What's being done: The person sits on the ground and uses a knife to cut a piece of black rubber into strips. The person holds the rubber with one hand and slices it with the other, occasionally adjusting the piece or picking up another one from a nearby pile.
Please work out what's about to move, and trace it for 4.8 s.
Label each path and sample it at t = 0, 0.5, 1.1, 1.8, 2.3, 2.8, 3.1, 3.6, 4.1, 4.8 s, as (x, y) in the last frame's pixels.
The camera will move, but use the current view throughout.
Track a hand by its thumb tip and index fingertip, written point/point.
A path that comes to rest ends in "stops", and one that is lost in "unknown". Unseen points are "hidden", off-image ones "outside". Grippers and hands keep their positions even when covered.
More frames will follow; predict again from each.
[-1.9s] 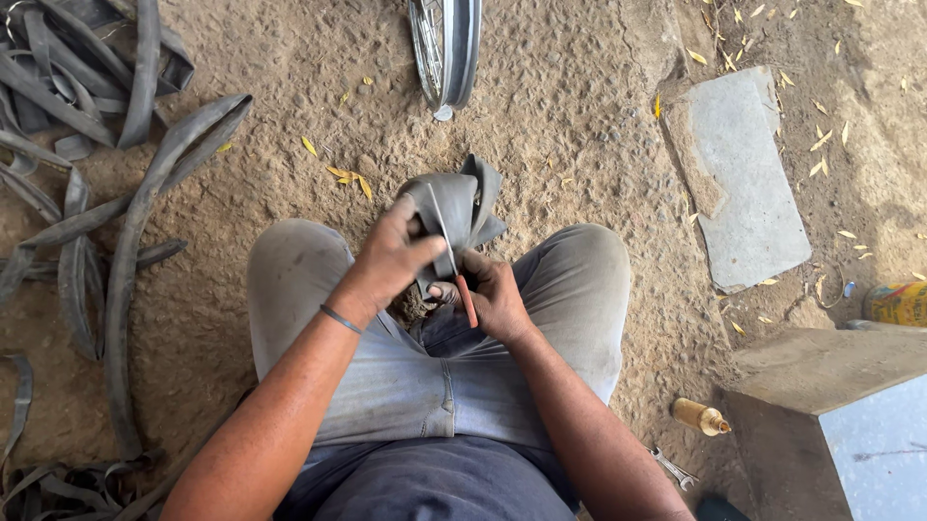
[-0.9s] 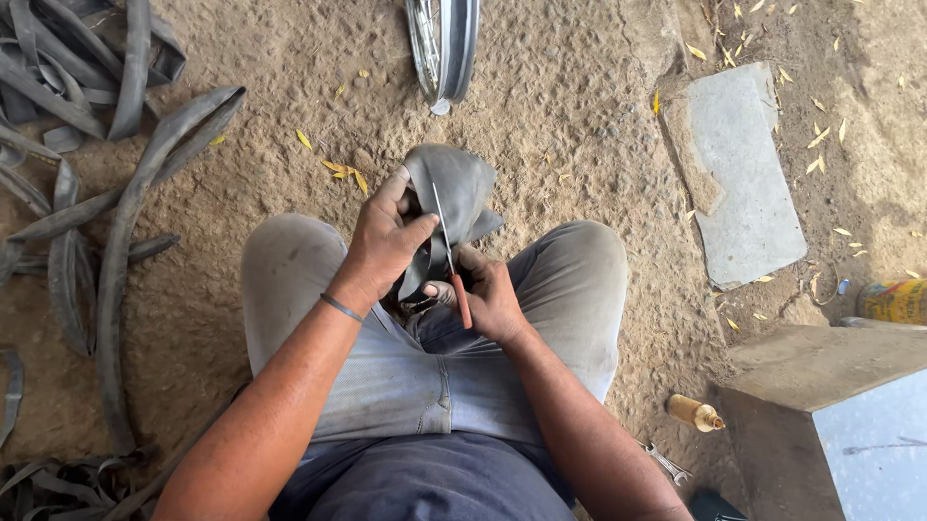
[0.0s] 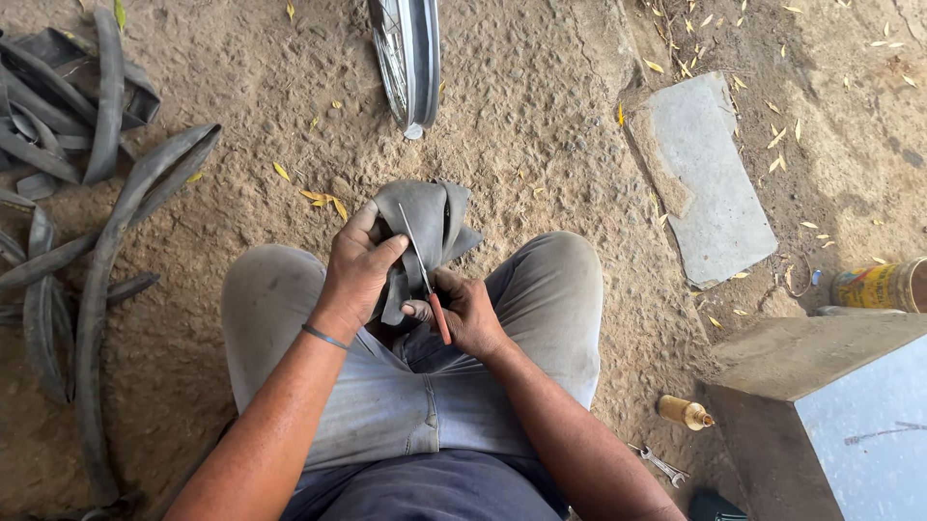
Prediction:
left hand: (407, 243)/(408, 207) (424, 261)/(423, 221) (415, 253)/(413, 214) (419, 252)/(407, 199) (405, 242)/(403, 198) (423, 266)/(418, 222) (407, 240)/(410, 209) (418, 261)/(421, 217) (411, 248)/(410, 202) (414, 255)/(410, 200)
right hand: (405, 310)/(425, 301) (411, 305)/(428, 291) (409, 307)/(422, 288) (409, 302)/(420, 280) (405, 310)/(416, 295) (411, 305)/(425, 285) (407, 311)/(425, 297) (409, 306)/(429, 292) (410, 310)/(426, 297) (410, 314)/(422, 296)

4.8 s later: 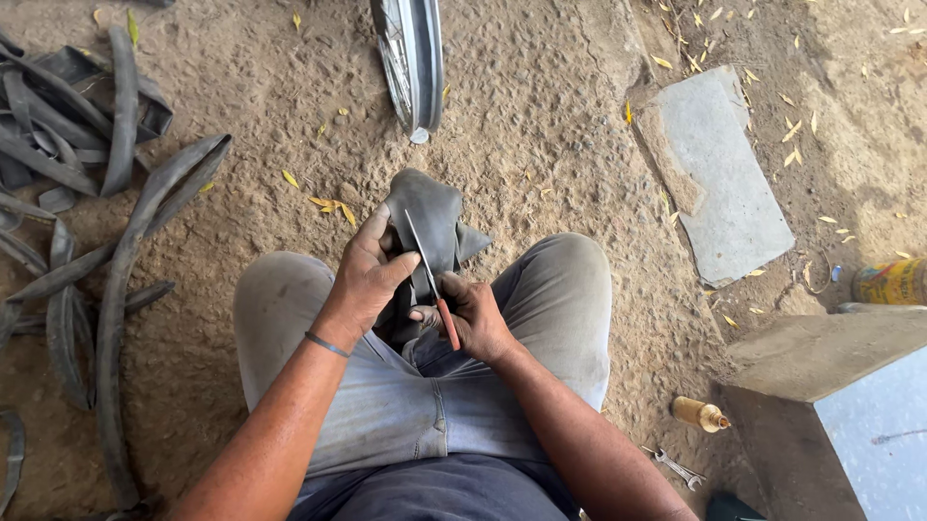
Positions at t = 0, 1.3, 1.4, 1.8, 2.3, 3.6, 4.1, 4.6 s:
left hand: (416, 258)/(412, 203) (418, 246)/(414, 197) (418, 245)/(413, 198) (423, 254)/(421, 209) (417, 251)/(408, 195) (409, 235)/(406, 188) (420, 260)/(420, 198) (418, 250)/(417, 193)

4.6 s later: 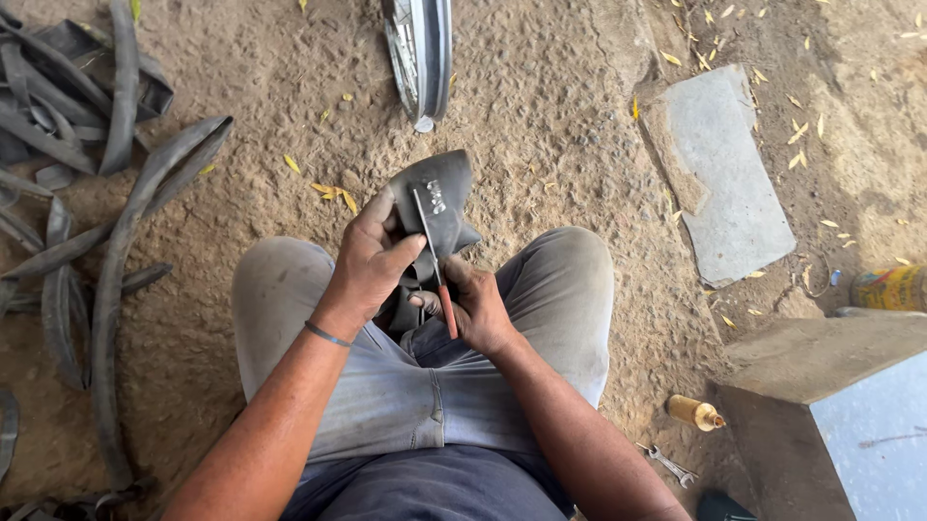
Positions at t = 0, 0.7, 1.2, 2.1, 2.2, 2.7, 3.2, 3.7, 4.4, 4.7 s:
piece of black inner-tube rubber: (433, 200) (428, 198) (421, 199) (425, 203) (425, 200) (424, 205) (424, 202) (414, 211) (431, 209) (429, 204)
left hand: (422, 241)/(422, 184) (416, 232)/(408, 183) (413, 239)/(413, 193) (414, 239)/(408, 184) (416, 241)/(406, 181) (419, 247)/(414, 192) (418, 244)/(409, 188) (405, 231)/(407, 194) (420, 238)/(423, 193) (419, 235)/(413, 179)
right hand: (411, 304)/(432, 281) (413, 314)/(437, 284) (410, 312)/(434, 287) (413, 314)/(441, 289) (414, 315)/(432, 285) (419, 303)/(447, 269) (418, 309)/(433, 303) (417, 305)/(456, 298) (420, 299)/(440, 288) (415, 309)/(445, 293)

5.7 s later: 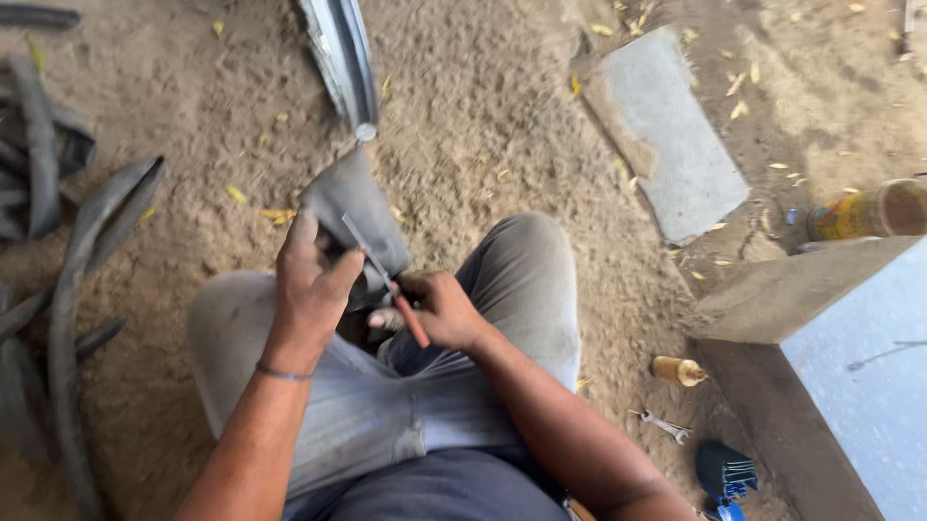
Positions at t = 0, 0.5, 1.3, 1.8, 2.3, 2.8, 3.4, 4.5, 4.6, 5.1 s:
red-handled scissors: (392, 288) (404, 270) (390, 282) (401, 283) (399, 292) (400, 279) stops
piece of black inner-tube rubber: (352, 214) (373, 204) (366, 221) (384, 213) (375, 225) (378, 213) (372, 219) (376, 221) (379, 224) (367, 219)
left hand: (361, 245)/(344, 195) (375, 249)/(371, 202) (363, 258)/(354, 211) (367, 245)/(358, 189) (357, 242)/(355, 190) (375, 258)/(371, 201) (364, 252)/(362, 198) (373, 263)/(369, 206) (378, 262)/(375, 221) (364, 251)/(359, 213)
right hand: (379, 322)/(406, 304) (400, 292)/(399, 288) (393, 299)/(398, 293) (380, 312)/(399, 298) (380, 321)/(399, 306) (378, 309)/(402, 292) stops

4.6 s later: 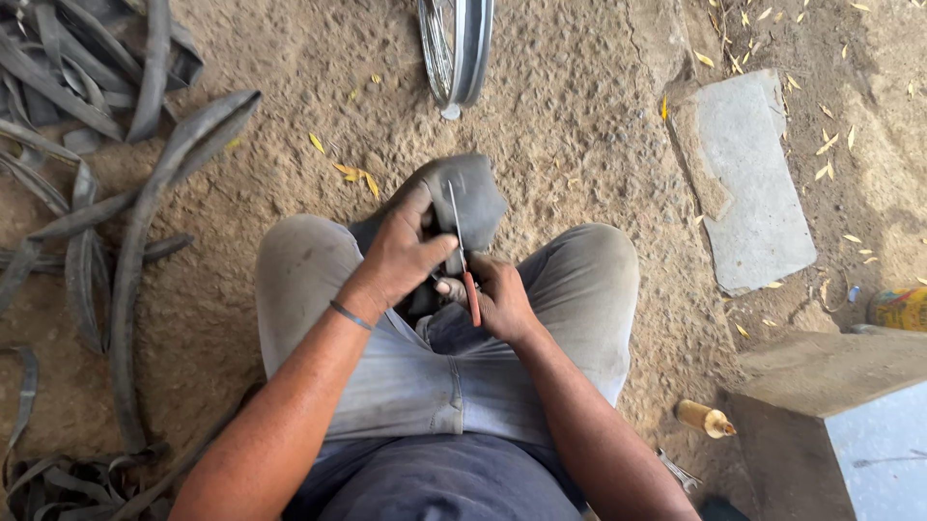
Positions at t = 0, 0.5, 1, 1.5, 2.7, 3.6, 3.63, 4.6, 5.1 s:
piece of black inner-tube rubber: (459, 201) (452, 193) (462, 206) (450, 198) (444, 213) (444, 209) (445, 210) (450, 215) (459, 212)
left hand: (451, 238)/(455, 198) (442, 225)/(445, 186) (452, 244)/(454, 213) (439, 222)/(443, 189) (436, 239)/(431, 214) (437, 233)/(434, 208) (438, 234)/(436, 206) (435, 233)/(440, 202) (447, 248)/(446, 218)

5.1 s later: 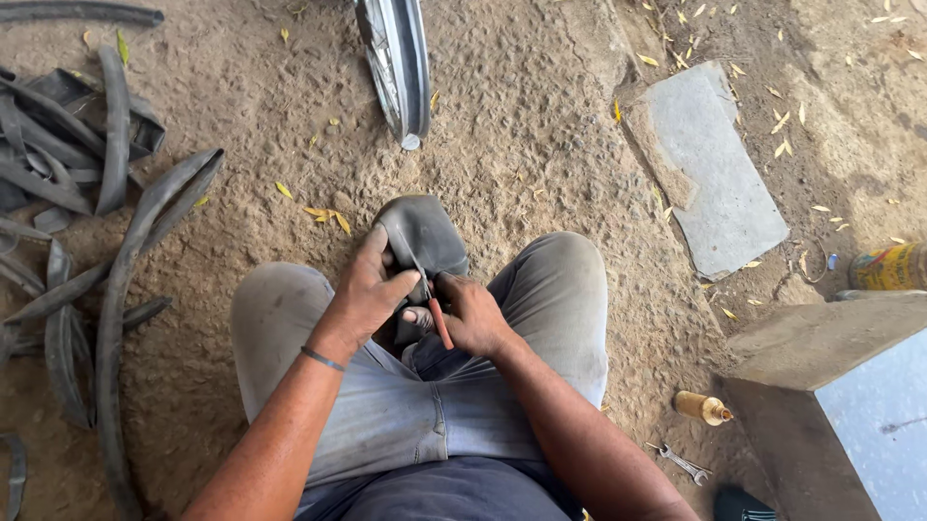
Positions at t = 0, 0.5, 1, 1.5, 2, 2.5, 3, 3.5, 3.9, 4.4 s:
piece of black inner-tube rubber: (422, 237) (413, 230) (417, 233) (422, 234) (407, 218) (413, 216) (410, 229) (416, 223) (413, 225) (402, 225)
left hand: (414, 273)/(411, 245) (401, 262)/(400, 225) (400, 257)/(398, 227) (403, 271)/(404, 238) (395, 254)/(377, 200) (402, 261)/(385, 204) (397, 252)/(399, 230) (406, 263)/(399, 216) (399, 254)/(403, 227) (400, 255)/(396, 217)

